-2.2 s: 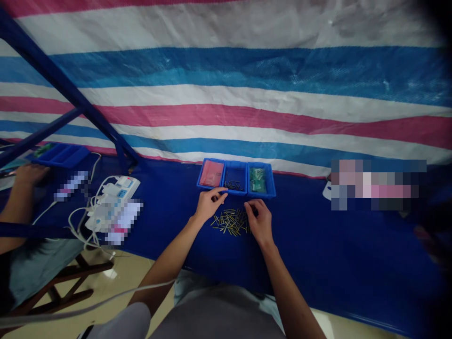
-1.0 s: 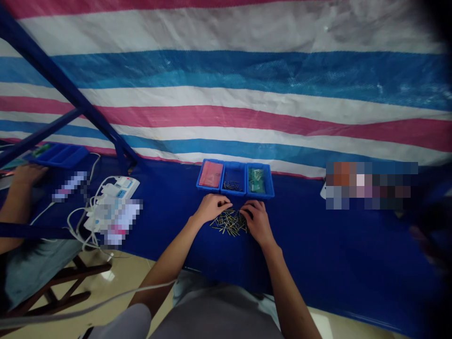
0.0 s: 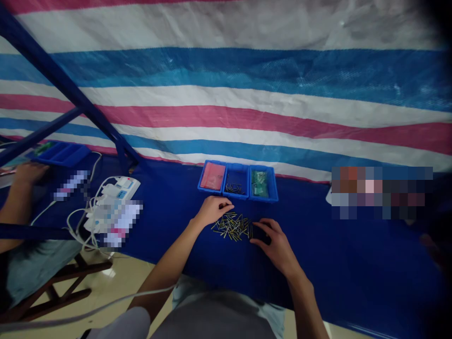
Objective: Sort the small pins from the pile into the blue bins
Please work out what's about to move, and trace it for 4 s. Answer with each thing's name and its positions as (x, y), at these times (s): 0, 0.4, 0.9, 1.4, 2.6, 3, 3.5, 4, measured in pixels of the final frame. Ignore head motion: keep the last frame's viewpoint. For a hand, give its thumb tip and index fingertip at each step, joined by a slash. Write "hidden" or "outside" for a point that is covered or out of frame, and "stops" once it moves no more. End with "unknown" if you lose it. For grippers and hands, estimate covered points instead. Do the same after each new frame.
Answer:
small metal pin: hidden hidden (252, 232) (239, 211) stops
right hand: (252, 238)/(253, 223) (253, 235)/(252, 228) (255, 234)/(255, 230) (242, 218)/(242, 216) (239, 211)/(237, 212) stops

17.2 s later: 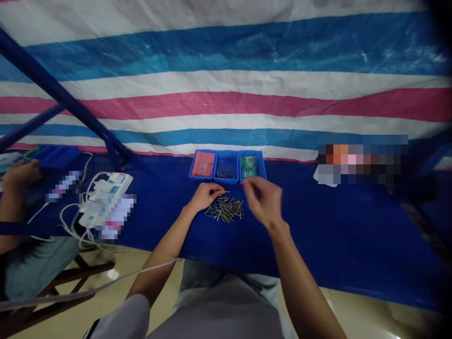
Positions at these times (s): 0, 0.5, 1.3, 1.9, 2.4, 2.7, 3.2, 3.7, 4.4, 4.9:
small metal pin: (227, 192) (226, 192) (226, 193) (225, 192) (226, 192) (226, 193) (226, 193) (226, 192) (227, 192) (218, 178)
left hand: (225, 192)/(225, 194) (225, 193)/(225, 195) (225, 193)/(225, 194) (225, 192)/(225, 194) (225, 193)/(225, 195) (225, 193)/(224, 195) (225, 193)/(225, 195) (225, 193)/(225, 195) (225, 192)/(225, 193) (214, 182)/(214, 180)
right hand: (239, 188)/(236, 184) (229, 193)/(226, 194) (228, 193)/(226, 193) (229, 193)/(227, 195) (230, 192)/(228, 196) (230, 193)/(227, 194) (230, 193)/(227, 193) (229, 193)/(226, 191) (232, 190)/(233, 198) (235, 189)/(238, 200)

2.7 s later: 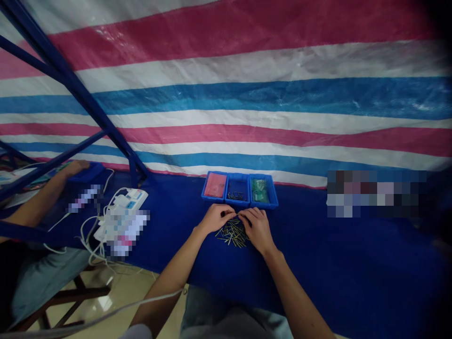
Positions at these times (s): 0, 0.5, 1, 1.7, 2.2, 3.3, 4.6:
small metal pin: (237, 215) (237, 215) (237, 214) (238, 214) (230, 199) hidden hidden
left hand: (236, 215)/(235, 217) (236, 215)/(236, 217) (236, 215)/(236, 217) (236, 214)/(236, 215) (226, 203)/(225, 201) (237, 214)/(236, 212) (236, 214)/(239, 213)
right hand: (241, 215)/(238, 216) (241, 215)/(238, 215) (240, 215)/(238, 213) (244, 212)/(244, 221) (247, 211)/(249, 223) (242, 214)/(241, 216) (242, 215)/(239, 215)

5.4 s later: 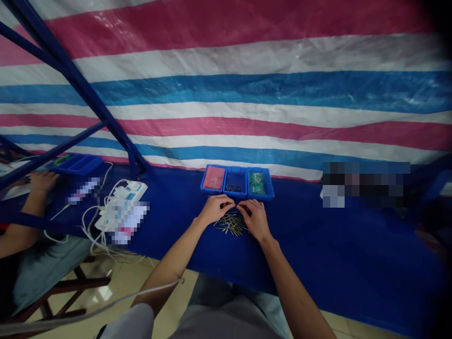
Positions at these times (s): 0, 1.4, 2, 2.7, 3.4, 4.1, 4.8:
small metal pin: (236, 205) (236, 205) (236, 204) (236, 204) (235, 203) (236, 203) (230, 194)
left hand: (235, 205)/(236, 205) (234, 204)/(235, 205) (234, 203)/(234, 205) (234, 203)/(234, 204) (233, 203)/(233, 204) (233, 202)/(233, 203) (228, 196)/(228, 198)

